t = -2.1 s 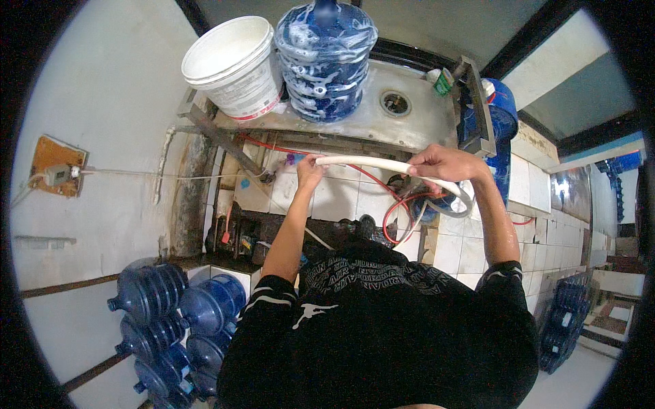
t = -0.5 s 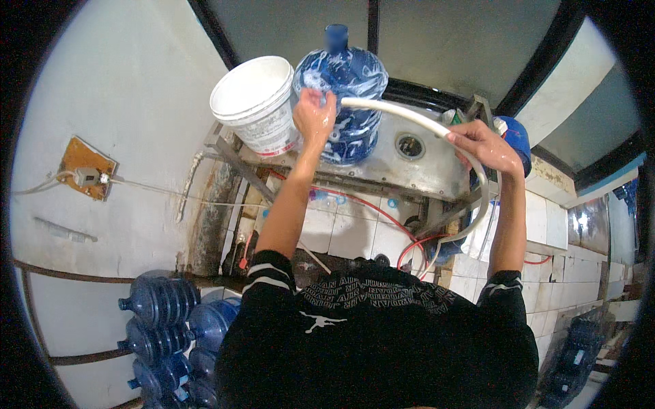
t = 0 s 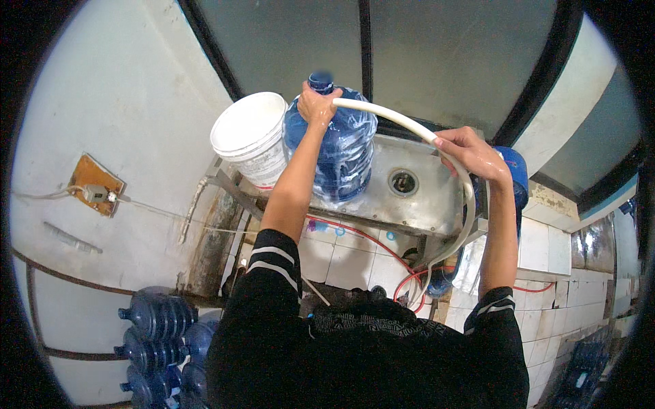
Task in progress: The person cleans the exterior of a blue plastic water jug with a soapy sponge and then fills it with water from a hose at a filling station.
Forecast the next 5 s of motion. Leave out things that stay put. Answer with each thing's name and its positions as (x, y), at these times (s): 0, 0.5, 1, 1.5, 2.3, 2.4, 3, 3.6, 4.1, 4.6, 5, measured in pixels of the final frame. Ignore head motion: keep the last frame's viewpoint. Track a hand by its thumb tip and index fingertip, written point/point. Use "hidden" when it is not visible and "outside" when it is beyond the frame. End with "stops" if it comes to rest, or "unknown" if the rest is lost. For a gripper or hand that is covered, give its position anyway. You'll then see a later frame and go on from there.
blue plastic water jug: (338, 141) (298, 184) (265, 234) (271, 242) (273, 246) (272, 247) (271, 246) (290, 256) (272, 241) (278, 248) (288, 245)
white water hose: (418, 128) (382, 169) (327, 206) (313, 222) (310, 227) (307, 230) (312, 219) (316, 234) (343, 222) (347, 212) (353, 218)
left hand: (337, 93)/(312, 87) (259, 136)/(248, 133) (240, 192)/(231, 192) (246, 218)/(234, 218) (277, 228)/(261, 223) (279, 231)/(263, 226) (260, 233)/(247, 233) (246, 222)/(244, 224) (224, 222)/(219, 216) (238, 242)/(235, 225) (292, 213)/(278, 205)
right hand: (434, 142)/(439, 158) (410, 182)/(397, 182) (354, 214)/(344, 211) (333, 228)/(328, 225) (330, 233)/(328, 229) (326, 233)/(324, 229) (333, 226)/(332, 221) (339, 240)/(339, 235) (369, 232)/(367, 226) (375, 224)/(369, 215) (381, 232)/(375, 223)

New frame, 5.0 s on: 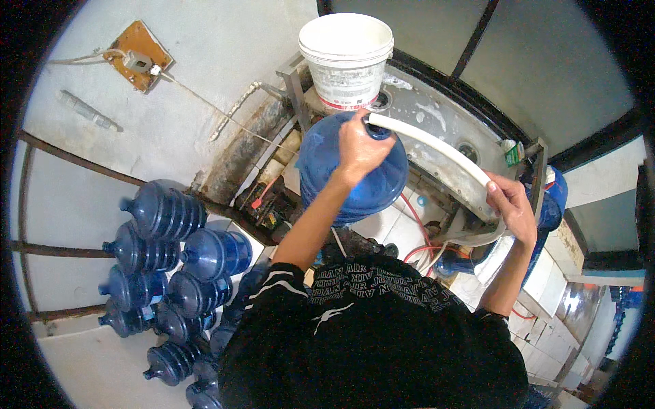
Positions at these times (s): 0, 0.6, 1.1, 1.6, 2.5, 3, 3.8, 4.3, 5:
blue plastic water jug: (351, 169) (351, 157) (347, 160) (336, 147) (305, 143) (303, 144) (322, 133) (334, 147) (338, 166)
white water hose: (464, 162) (447, 170) (454, 171) (466, 149) (495, 152) (487, 136) (474, 138) (455, 168) (440, 151)
left hand: (395, 133)/(381, 119) (394, 116)/(364, 105) (321, 101)/(304, 102) (232, 131)/(232, 127) (171, 182)/(172, 170) (166, 178)/(167, 164) (237, 78)/(226, 81) (299, 69)/(279, 75) (368, 120)/(351, 108)
right hand: (489, 184)/(479, 175) (474, 190)/(465, 183) (478, 193)/(468, 185) (488, 173)/(483, 172) (516, 177)/(509, 174) (506, 157)/(500, 155) (497, 158)/(489, 154) (480, 188)/(476, 182) (467, 174)/(463, 168)

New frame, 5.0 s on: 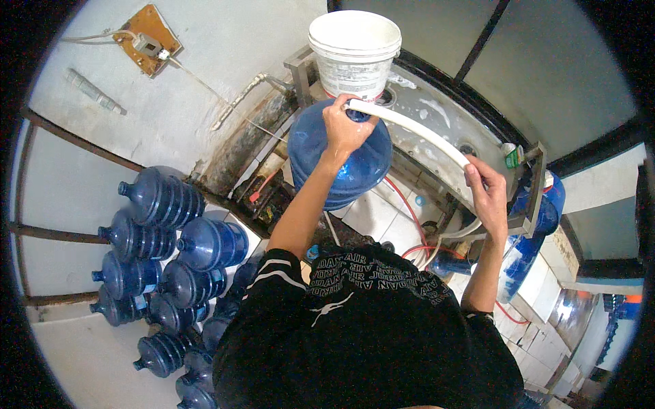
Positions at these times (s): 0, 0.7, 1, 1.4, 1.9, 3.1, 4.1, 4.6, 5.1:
blue plastic water jug: (342, 155) (352, 184) (349, 178) (332, 153) (330, 143) (322, 158) (323, 129) (308, 100) (297, 80)
white water hose: (443, 144) (433, 155) (433, 161) (436, 163) (446, 156) (437, 149) (463, 96) (499, 112) (492, 142)
left hand: (374, 112)/(358, 100) (344, 126)/(335, 125) (358, 136)/(343, 132) (355, 131)/(340, 122) (370, 134)/(355, 122) (239, 146)/(233, 142) (170, 153)/(167, 135) (148, 138)/(152, 134) (133, 127)/(139, 125)
right hand: (469, 167)/(465, 162) (459, 173)/(456, 167) (458, 175)/(454, 169) (463, 177)/(460, 172) (472, 172)/(466, 167) (461, 168)/(455, 165) (484, 110)/(482, 125) (516, 134)/(506, 137) (511, 158)/(500, 157)

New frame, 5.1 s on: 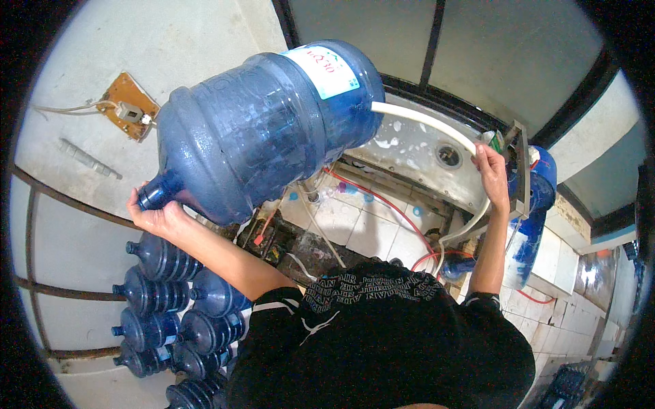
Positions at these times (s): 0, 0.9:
blue plastic water jug: (264, 128) (301, 162)
white water hose: (457, 137) (441, 96)
right hand: (480, 147)/(470, 149) (455, 102)/(456, 117)

